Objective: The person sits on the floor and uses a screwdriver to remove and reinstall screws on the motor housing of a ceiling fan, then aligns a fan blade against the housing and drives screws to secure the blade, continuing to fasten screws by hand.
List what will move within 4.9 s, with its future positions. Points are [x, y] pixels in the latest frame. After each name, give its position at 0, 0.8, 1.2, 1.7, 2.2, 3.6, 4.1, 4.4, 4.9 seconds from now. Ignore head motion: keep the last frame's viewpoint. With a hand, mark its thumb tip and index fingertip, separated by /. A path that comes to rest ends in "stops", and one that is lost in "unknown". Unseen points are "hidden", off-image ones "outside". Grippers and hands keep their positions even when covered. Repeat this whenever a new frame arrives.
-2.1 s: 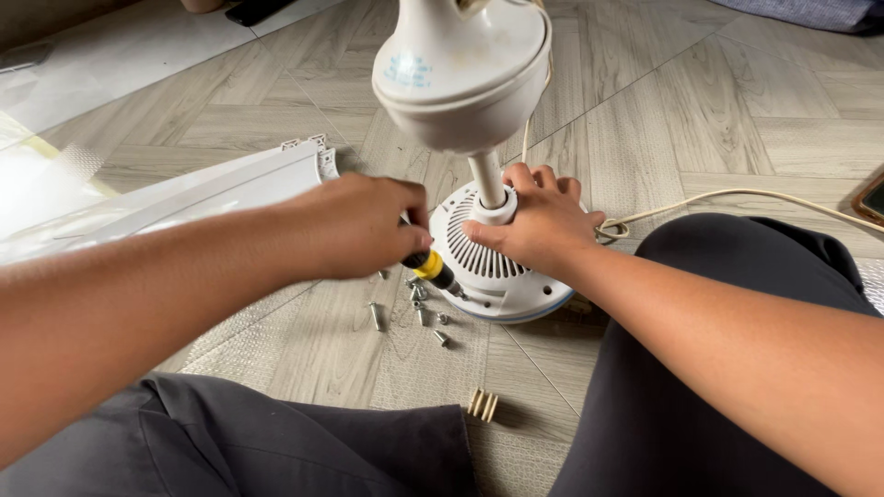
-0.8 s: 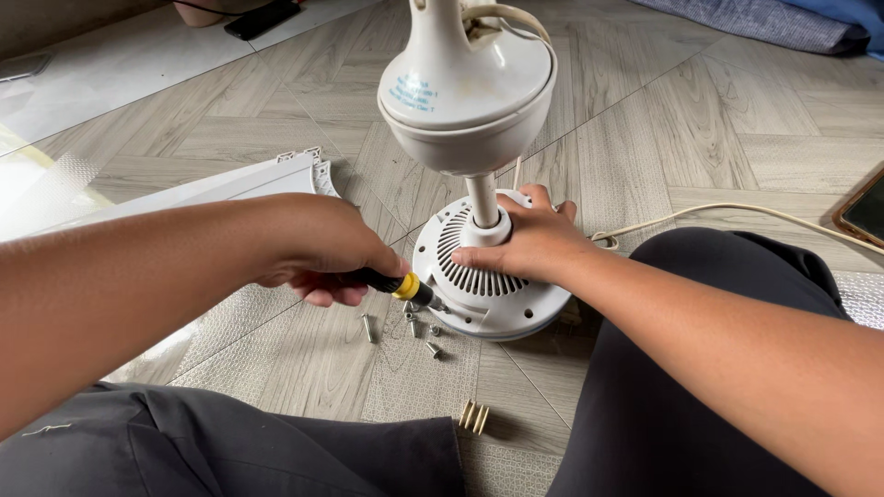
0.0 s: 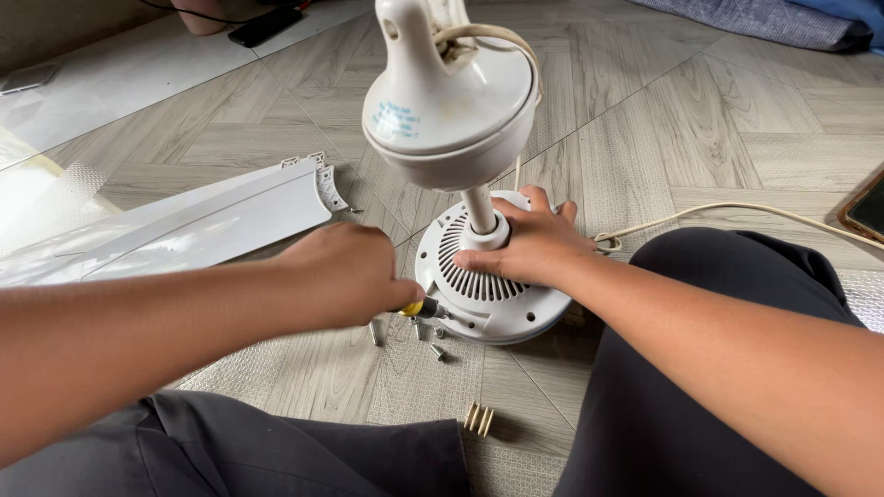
white ceiling fan motor with downrod: [479, 210] [478, 204] [468, 223] [466, 216] [469, 220] [476, 205] [474, 208] [473, 209] [459, 233]
black and yellow screwdriver: [412, 304] [403, 288] [425, 298] [410, 302] [409, 306] [393, 343] [393, 319] [393, 318] [428, 317]
left hand: [421, 297]/[368, 316] [417, 249]/[357, 295] [435, 291]/[417, 269] [428, 270]/[379, 226] [413, 292]/[358, 312] [385, 367]/[361, 360] [390, 340]/[364, 332] [393, 336]/[366, 329] [411, 329]/[409, 303]
right hand: [449, 267]/[471, 218] [454, 261]/[473, 217] [456, 278]/[469, 208] [454, 273]/[472, 204] [453, 273]/[475, 209] [454, 260]/[477, 210] [451, 261]/[475, 208] [448, 261]/[474, 208] [451, 286]/[462, 216]

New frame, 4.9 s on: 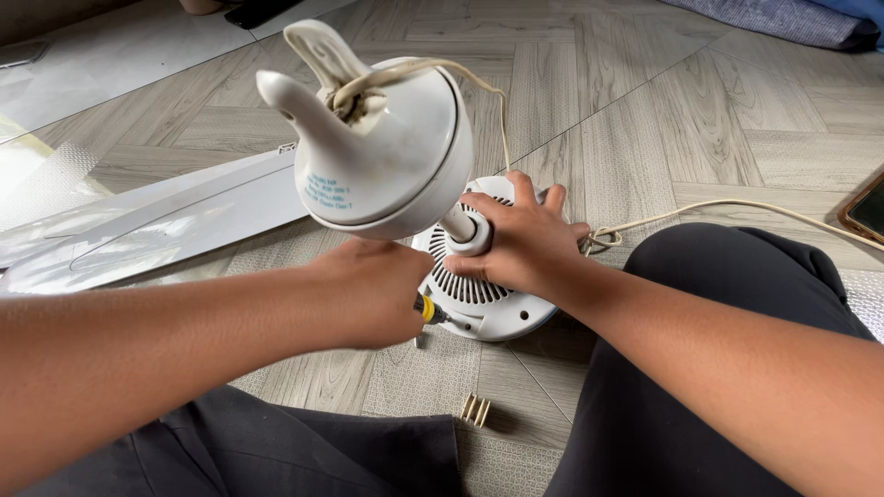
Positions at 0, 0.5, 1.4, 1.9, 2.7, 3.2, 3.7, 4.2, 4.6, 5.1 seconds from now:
black and yellow screwdriver: [424, 308] [407, 307] [408, 292] [418, 292] [407, 301] [413, 292] [411, 300] [423, 295] [403, 287] [421, 285]
left hand: [407, 320]/[405, 294] [407, 296]/[359, 309] [411, 276]/[363, 264] [409, 307]/[387, 294] [405, 291]/[387, 317] [407, 311]/[422, 267] [418, 287]/[394, 317] [392, 316]/[358, 286] [403, 267]/[383, 289] [419, 295]/[374, 300]

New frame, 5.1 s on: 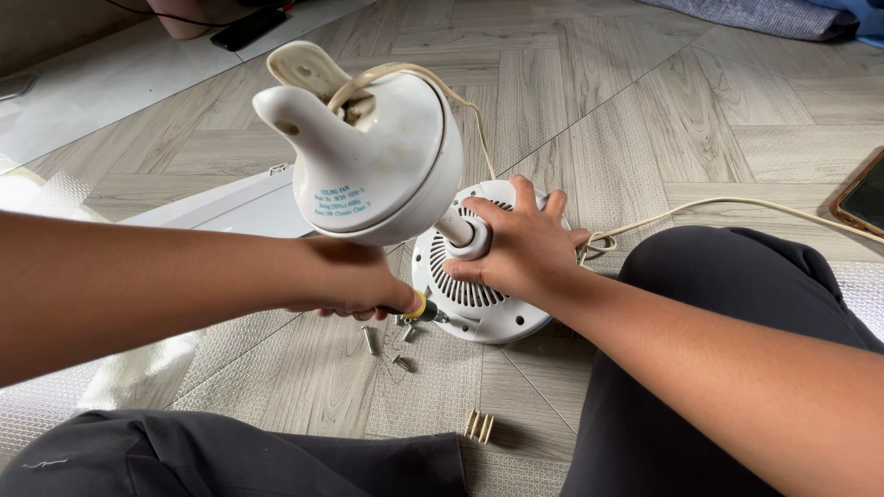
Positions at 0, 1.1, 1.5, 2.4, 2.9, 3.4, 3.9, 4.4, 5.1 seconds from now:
white ceiling fan motor with downrod: [456, 229] [512, 204] [539, 182] [535, 186] [512, 188] stops
black and yellow screwdriver: [417, 305] [378, 261] [289, 325] [324, 342] [324, 342] [324, 342] [324, 342] [347, 337] [373, 246]
left hand: [418, 308]/[373, 315] [391, 266]/[364, 246] [291, 338]/[301, 311] [402, 283]/[392, 279] [452, 299]/[443, 291] [452, 306]/[444, 303] [457, 310]/[448, 308] [369, 320]/[351, 337] [412, 231]/[380, 227]
right hand: [447, 284]/[462, 213] [497, 274]/[470, 231] [504, 242]/[504, 215] [491, 257]/[522, 227] [473, 250]/[493, 217] [468, 249]/[494, 218] [465, 251]/[490, 212] stops

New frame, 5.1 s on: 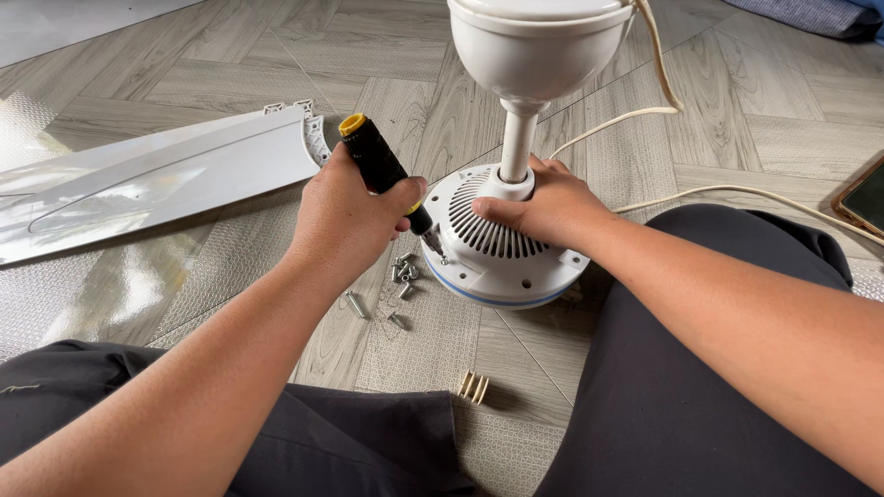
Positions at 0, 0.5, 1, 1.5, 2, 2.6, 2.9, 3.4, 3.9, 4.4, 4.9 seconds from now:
white ceiling fan motor with downrod: [517, 153] [514, 155] [512, 155] [502, 161] [488, 165] [482, 168] [474, 177] [473, 176] [464, 194] [465, 180] [473, 187]
black and yellow screwdriver: [392, 185] [398, 184] [401, 184] [410, 194] [424, 211] [408, 226] [432, 237] [381, 275] [416, 277] [400, 268] [435, 242]
small silver screw: [445, 261] [445, 262] [444, 263] [443, 268] [441, 272] [438, 276] [438, 283] [437, 283] [443, 294] [439, 285] [444, 292]
left hand: [421, 185]/[386, 178] [425, 188]/[393, 181] [430, 185]/[393, 176] [437, 208]/[410, 211] [411, 204]/[420, 209] [411, 206]/[356, 226] [418, 235]/[393, 221] [386, 253]/[352, 289] [381, 302]/[367, 277] [403, 245]/[377, 275] [428, 228]/[413, 222]
right hand: [471, 207]/[500, 176] [471, 210]/[498, 179] [469, 211]/[498, 177] [463, 215]/[492, 173] [464, 220]/[494, 169] [455, 227]/[478, 172] [454, 237]/[472, 169] [450, 235]/[468, 165] [453, 249]/[459, 173] [453, 240]/[467, 174] [458, 245]/[469, 176]

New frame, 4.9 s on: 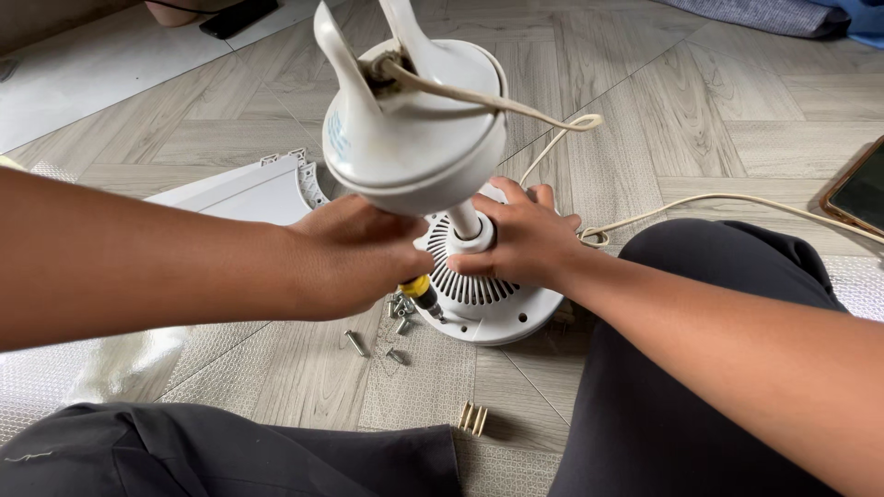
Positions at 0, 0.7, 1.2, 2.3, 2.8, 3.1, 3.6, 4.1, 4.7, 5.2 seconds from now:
white ceiling fan motor with downrod: [463, 218] [466, 221] [452, 217] [458, 213] [457, 222] [447, 222] [445, 227] [446, 228] [457, 204] [446, 221]
black and yellow screwdriver: [416, 286] [393, 293] [385, 289] [388, 266] [366, 274] [365, 281] [368, 279] [363, 284] [367, 264] [363, 274]
left hand: [419, 264]/[406, 258] [394, 280]/[363, 290] [408, 293]/[374, 244] [381, 284]/[398, 263] [372, 249]/[346, 273] [374, 263]/[344, 275] [376, 295]/[368, 261] [372, 285]/[344, 293] [354, 276]/[332, 262] [364, 260]/[343, 269]
right hand: [452, 275]/[458, 207] [455, 279]/[467, 205] [445, 284]/[463, 203] [458, 285]/[424, 238] [467, 289]/[435, 238] [462, 289]/[430, 243] [459, 293]/[430, 247] [462, 294]/[433, 247] [461, 274]/[435, 233] [460, 290]/[436, 245]

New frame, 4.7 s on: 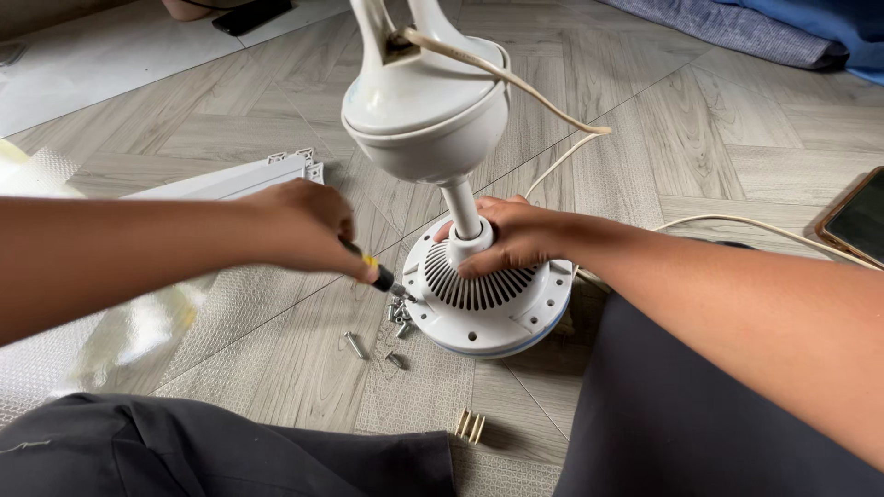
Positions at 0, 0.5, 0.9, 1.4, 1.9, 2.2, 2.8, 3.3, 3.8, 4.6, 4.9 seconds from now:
white ceiling fan motor with downrod: [461, 211] [449, 228] [443, 224] [442, 223] [440, 225] [446, 228] [442, 230] [445, 236] [442, 227] stops
black and yellow screwdriver: [369, 266] [365, 276] [392, 291] [368, 285] [384, 278] [361, 279] [379, 287] [366, 301] [377, 294] [363, 288] [381, 285]
left hand: [356, 278]/[334, 263] [367, 262]/[345, 271] [396, 275]/[386, 257] [384, 279]/[353, 298] [360, 288]/[377, 267] [373, 251]/[336, 270] [383, 301]/[361, 279] [379, 267]/[334, 305] [372, 300]/[347, 299] [374, 273]/[357, 293] [383, 295]/[360, 270]
right hand: [462, 281]/[437, 239] [460, 297]/[438, 251] [470, 289]/[442, 253] [455, 295]/[430, 249] [457, 294]/[434, 254] [461, 297]/[439, 255] [457, 298]/[434, 258] stops

